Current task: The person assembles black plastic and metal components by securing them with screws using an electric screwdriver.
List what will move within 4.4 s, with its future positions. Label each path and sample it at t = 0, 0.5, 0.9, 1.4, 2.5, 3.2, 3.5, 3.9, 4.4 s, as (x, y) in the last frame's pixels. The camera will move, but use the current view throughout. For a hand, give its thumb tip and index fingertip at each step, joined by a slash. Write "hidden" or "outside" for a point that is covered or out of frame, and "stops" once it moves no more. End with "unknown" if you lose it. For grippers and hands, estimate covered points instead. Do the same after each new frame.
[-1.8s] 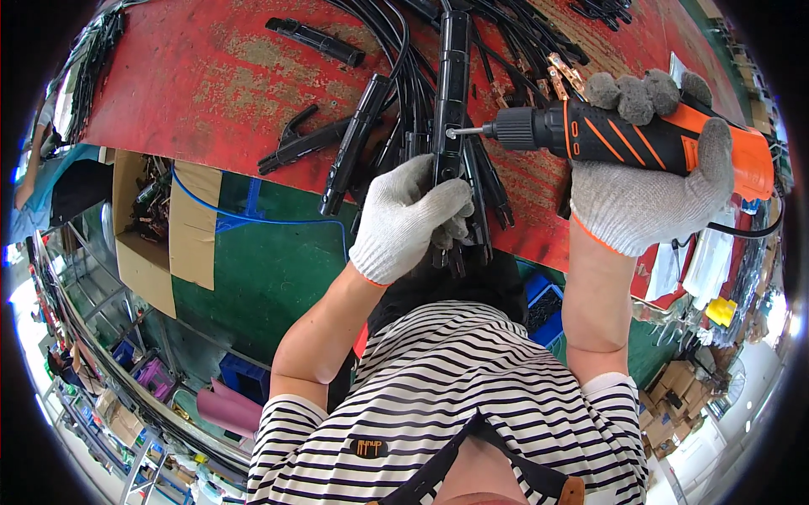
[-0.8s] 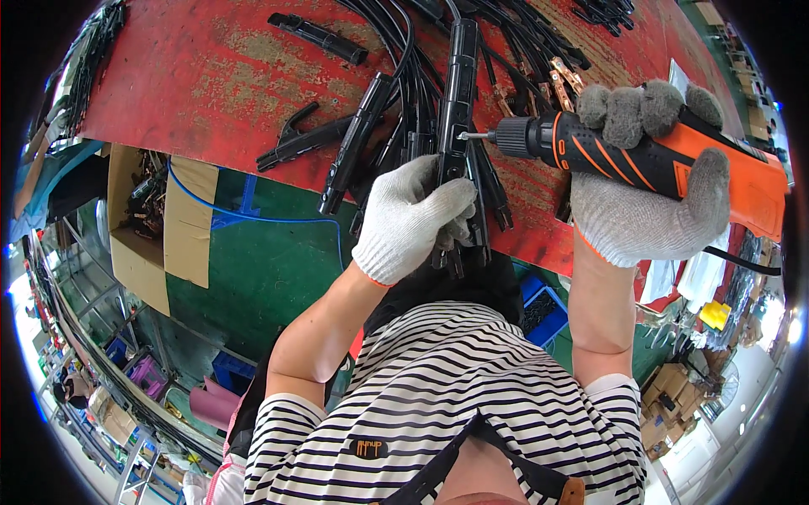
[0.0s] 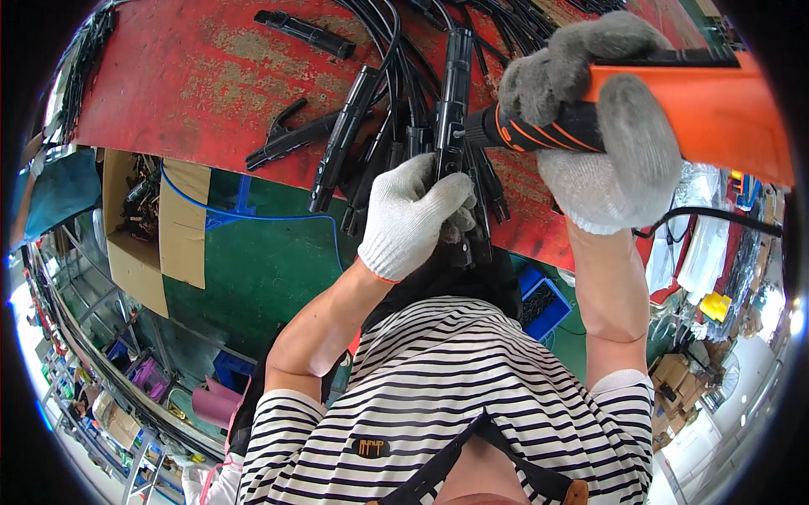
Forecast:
orange and black electric screwdriver: (626, 120) (696, 179) (706, 256) (698, 255) (689, 252) (715, 269) (682, 237) (661, 223) (613, 227)
black electrode holder with cable: (450, 124) (455, 130) (451, 134) (446, 131) (447, 132) (451, 137) (455, 138) (440, 135) (396, 126)
left hand: (462, 181)/(461, 186) (465, 186)/(464, 184) (459, 177)/(460, 181) (451, 176)/(451, 173) (453, 178)/(451, 175) (468, 194)/(462, 181) (472, 196)/(464, 183) (449, 191)/(452, 179) (386, 162)/(403, 167)
right hand: (643, 116)/(589, 40) (755, 252)/(749, 138) (722, 249)/(733, 225) (709, 244)/(715, 237) (697, 237)/(705, 231) (751, 312)/(758, 269) (741, 283)/(743, 215) (718, 243)/(708, 174) (650, 239)/(640, 169)

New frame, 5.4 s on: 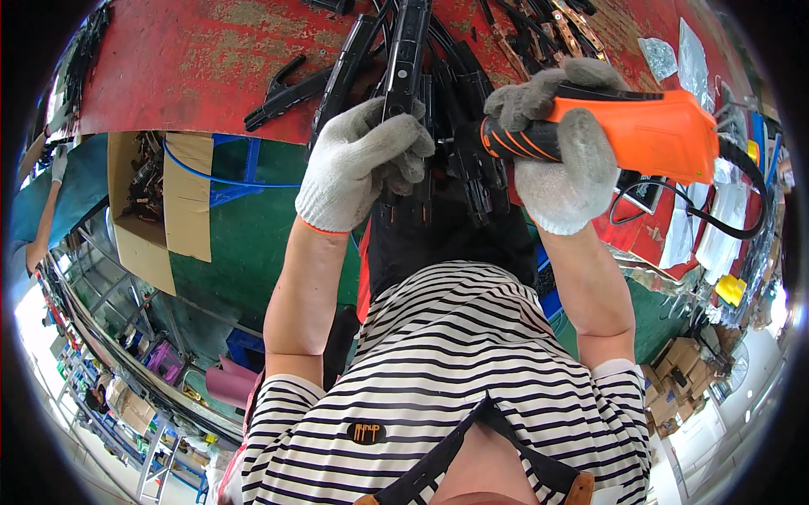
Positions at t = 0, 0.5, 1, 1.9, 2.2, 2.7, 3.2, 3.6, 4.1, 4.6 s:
orange and black electric screwdriver: (594, 136) (660, 141) (628, 110) (608, 122) (602, 118) (659, 137) (675, 258) (651, 263) (640, 244) (615, 216)
black electrode holder with cable: (403, 76) (416, 86) (417, 89) (423, 84) (424, 84) (418, 80) (440, 94) stops
black plastic handle shell without cable: (329, 4) (329, 4) (329, 4) (329, 4) (329, 4) (329, 4) (329, 4) (329, 4) outside outside
left hand: (406, 119)/(418, 115) (440, 141)/(433, 143) (441, 141)/(434, 143) (449, 133)/(442, 142) (447, 130)/(443, 142) (441, 127)/(441, 143) (429, 155)/(401, 150) (378, 15)/(339, 10) outside/(285, 16) (393, 10)/outside
right hand: (574, 125)/(567, 61) (761, 203)/(734, 62) (733, 146)/(657, 2) (689, 142)/(623, 20) (648, 109)/(591, 28) (724, 193)/(698, 58) (695, 268)/(697, 220) (673, 264)/(672, 232) (657, 235)/(654, 210) (631, 206)/(627, 190)

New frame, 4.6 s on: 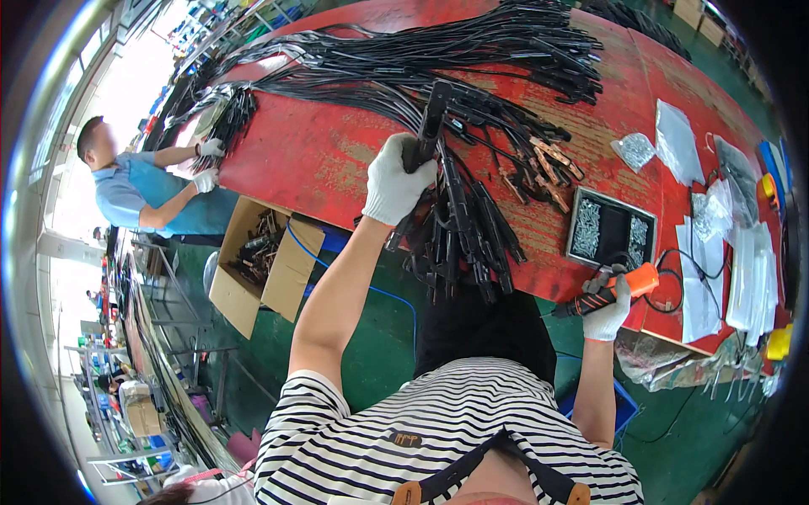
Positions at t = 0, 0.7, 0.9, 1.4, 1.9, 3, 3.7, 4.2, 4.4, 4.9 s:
black plastic handle shell without cable: (427, 126) (534, 184) (554, 191) (578, 191) (579, 188) (578, 196) (676, 349) hidden hidden hidden
left hand: (429, 163)/(413, 147) (483, 180)/(530, 185) (499, 185)/(543, 194) (518, 186)/(559, 196) (526, 192)/(557, 192) (539, 187)/(555, 188) (632, 341)/(628, 330) (582, 238)/(583, 237) (518, 177)/(518, 177) (493, 141)/(481, 136)
right hand: (621, 277)/(618, 267) (620, 275)/(614, 267) (619, 276)/(613, 266) (618, 277)/(612, 267) (617, 279)/(612, 269) (612, 272)/(605, 268) (610, 265)/(604, 265) (611, 266)/(604, 263) (608, 271)/(597, 263) (620, 278)/(610, 268)

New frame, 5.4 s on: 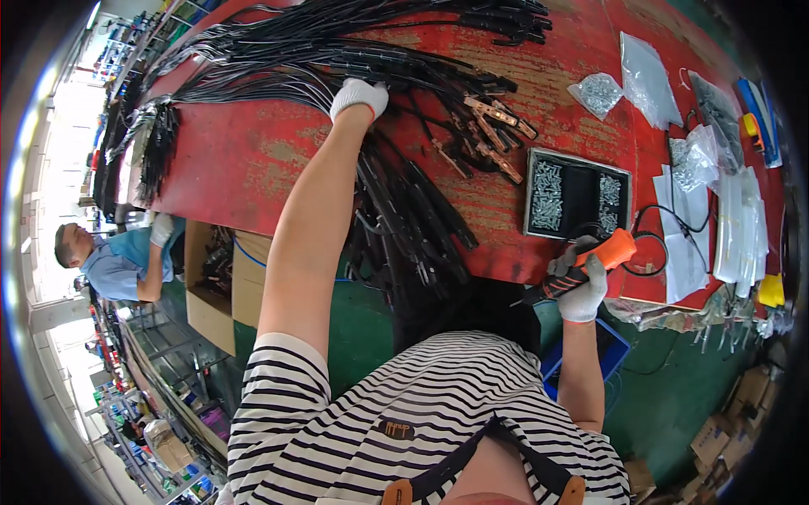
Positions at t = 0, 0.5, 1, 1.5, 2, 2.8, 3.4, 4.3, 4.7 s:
orange and black electric screwdriver: (587, 268) (572, 223) (495, 180) (461, 231) (452, 239) (441, 233) (437, 239) (416, 214) (443, 211)
black electrode holder with copper jaws and cable: (364, 83) (368, 101) (372, 118) (391, 186) (390, 196) (396, 214) (396, 215) (387, 206) (387, 201)
left hand: (377, 85)/(343, 86) (363, 74)/(369, 79) (345, 82)/(364, 93) (387, 159)/(402, 172) (386, 176)/(406, 185) (397, 207)/(417, 238) (396, 207)/(413, 230) (374, 217)/(397, 236) (389, 239)/(401, 247)
right hand: (591, 258)/(581, 241) (586, 207)/(560, 191) (493, 154)/(456, 157) (457, 209)/(427, 212) (433, 223)/(421, 220) (421, 208)/(417, 207) (417, 221)/(416, 218) (387, 210)/(383, 196) (430, 203)/(418, 191)

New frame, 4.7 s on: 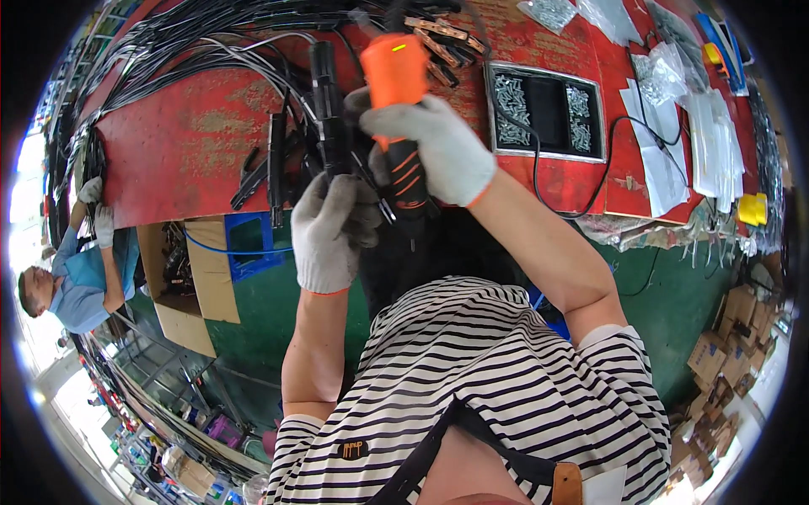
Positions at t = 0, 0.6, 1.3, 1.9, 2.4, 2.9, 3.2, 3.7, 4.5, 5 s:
orange and black electric screwdriver: (401, 126) (612, 99) (590, 92) (596, 91) (629, 87) (442, 64) (422, 68) (421, 68) (431, 62) (404, 64)
black electrode holder with copper jaws and cable: (332, 133) (351, 110) (353, 112) (354, 112) (353, 121) (345, 133) (347, 133) stops
left hand: (341, 175)/(357, 183) (365, 155)/(372, 158) (365, 154)/(369, 154) (365, 155)/(370, 154) (372, 166)/(376, 166) (369, 183)/(375, 183) stops
right hand: (385, 117)/(368, 111) (605, 81)/(606, 54) (581, 74)/(581, 50) (590, 74)/(588, 51) (688, 85)/(658, 27) (534, 4)/outside outside outside outside outside

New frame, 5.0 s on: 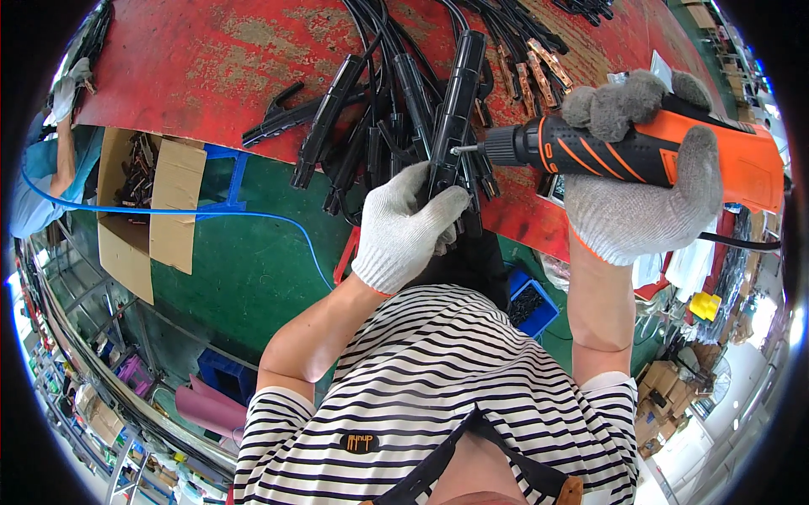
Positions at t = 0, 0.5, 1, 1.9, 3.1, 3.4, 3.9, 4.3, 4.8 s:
orange and black electric screwdriver: (642, 155) (644, 168) (633, 136) (728, 222) (685, 274) (702, 270) (698, 252) (679, 248) (676, 236)
black electrode holder with copper jaws and cable: (451, 130) (452, 130) (457, 126) (450, 121) (457, 115) (459, 117) (460, 116) (466, 112) (469, 114)
left hand: (461, 190)/(457, 192) (463, 187)/(461, 186) (468, 183)/(462, 191) (457, 174)/(457, 179) (463, 172)/(456, 164) (463, 170)/(455, 160) (466, 168)/(457, 161) stops
right hand: (711, 160)/(670, 73) (695, 171)/(663, 80) (674, 124)/(640, 43) (756, 251)/(759, 191) (692, 257)/(696, 244) (691, 250)/(700, 253) (717, 253)/(717, 242) (689, 240)/(696, 231) (680, 221)/(688, 213)

